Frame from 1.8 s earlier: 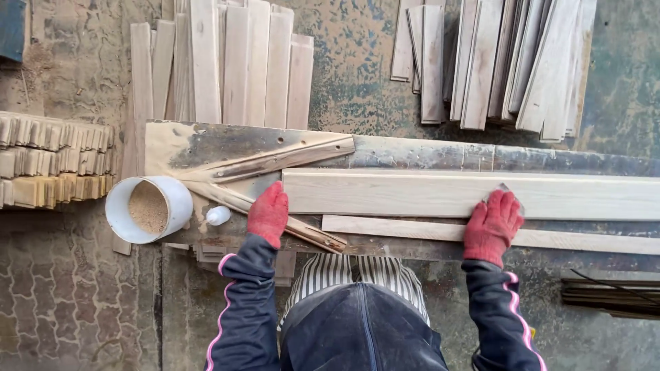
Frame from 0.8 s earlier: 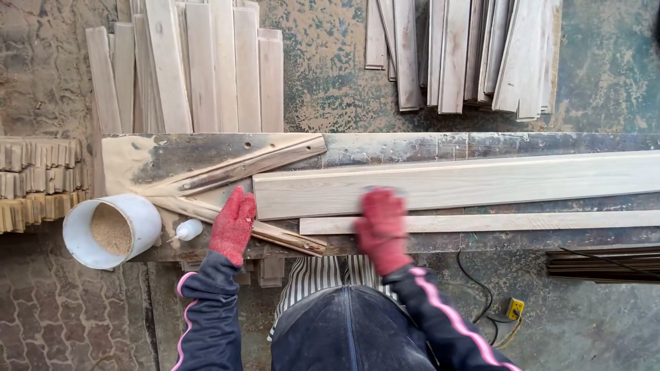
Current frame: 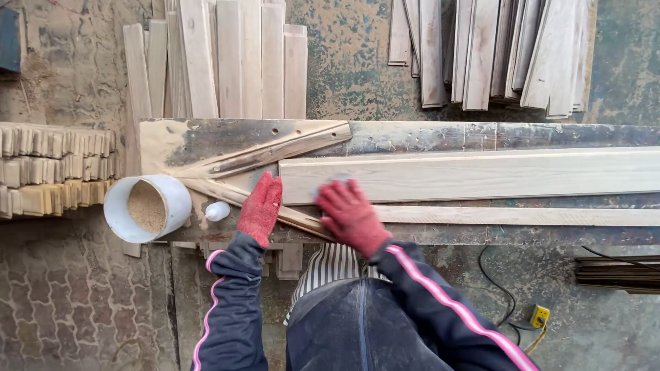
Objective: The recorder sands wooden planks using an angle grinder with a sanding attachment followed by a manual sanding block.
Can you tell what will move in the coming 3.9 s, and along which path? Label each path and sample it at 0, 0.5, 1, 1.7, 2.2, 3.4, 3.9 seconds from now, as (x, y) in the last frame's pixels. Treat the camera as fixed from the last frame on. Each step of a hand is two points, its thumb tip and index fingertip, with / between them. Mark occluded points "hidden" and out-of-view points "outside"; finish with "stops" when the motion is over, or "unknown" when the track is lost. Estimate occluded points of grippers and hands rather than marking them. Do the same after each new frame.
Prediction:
small gray sanding pad: (337, 189) (325, 186) (321, 185) (388, 185) (347, 185) (547, 171) (657, 179)
left hand: (278, 179)/(269, 175) (279, 179)/(267, 177) (279, 181)/(266, 180) (276, 178)/(263, 177) (255, 178)/(255, 174) (392, 168)/(368, 151) (411, 165)/(392, 144)
right hand: (319, 223)/(317, 199) (315, 219)/(311, 197) (312, 223)/(310, 200) (365, 218)/(365, 193) (331, 218)/(331, 193) (518, 189)/(534, 166) (623, 182)/(641, 168)

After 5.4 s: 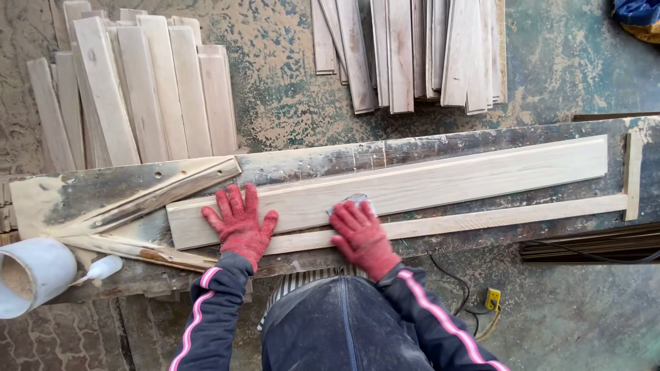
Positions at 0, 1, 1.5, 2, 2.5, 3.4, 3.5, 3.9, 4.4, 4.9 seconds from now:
small gray sanding pad: (351, 207) (316, 205) (304, 188) (415, 188) (420, 189) (370, 198) (334, 201) (165, 216) (291, 211) (457, 183)
left hand: (275, 212)/(248, 186) (272, 213)/(251, 186) (270, 212)/(249, 186) (269, 215)/(254, 188) (270, 218)/(255, 191) (186, 243)/(170, 232) (183, 241)/(170, 230) (163, 236)/(150, 234) (167, 237)/(170, 233) (247, 211)/(217, 196)
right hand: (335, 235)/(338, 211) (296, 240)/(301, 214) (286, 231)/(294, 192) (389, 205)/(397, 182) (409, 221)/(400, 198) (368, 242)/(350, 216) (330, 250)/(315, 220) (181, 274)/(161, 239) (276, 262)/(273, 227) (431, 207)/(442, 179)

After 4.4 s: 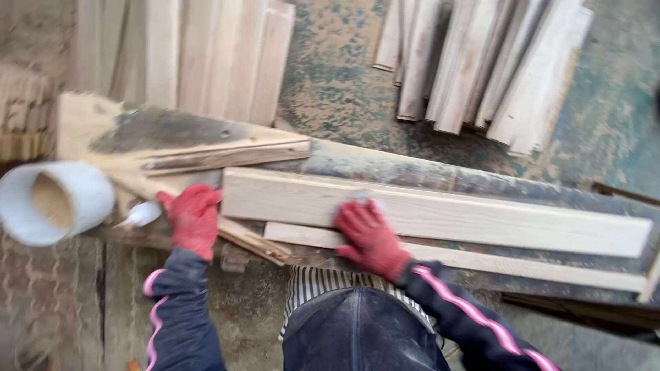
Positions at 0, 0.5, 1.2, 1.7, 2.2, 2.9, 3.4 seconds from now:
small gray sanding pad: (360, 207) (522, 221) (593, 218) (606, 235) (623, 240) (553, 231) (576, 231)
left hand: (218, 197)/(223, 194) (310, 194)/(286, 171) (476, 205)/(475, 186) (476, 205)/(474, 184) (476, 205)/(472, 184) (478, 204)/(475, 181) (477, 211)/(470, 181)
right hand: (334, 253)/(337, 218) (487, 237)/(509, 214) (559, 227)/(576, 208) (577, 242)/(585, 225) (589, 247)/(597, 230) (531, 259)/(538, 234) (556, 240)/(564, 223)

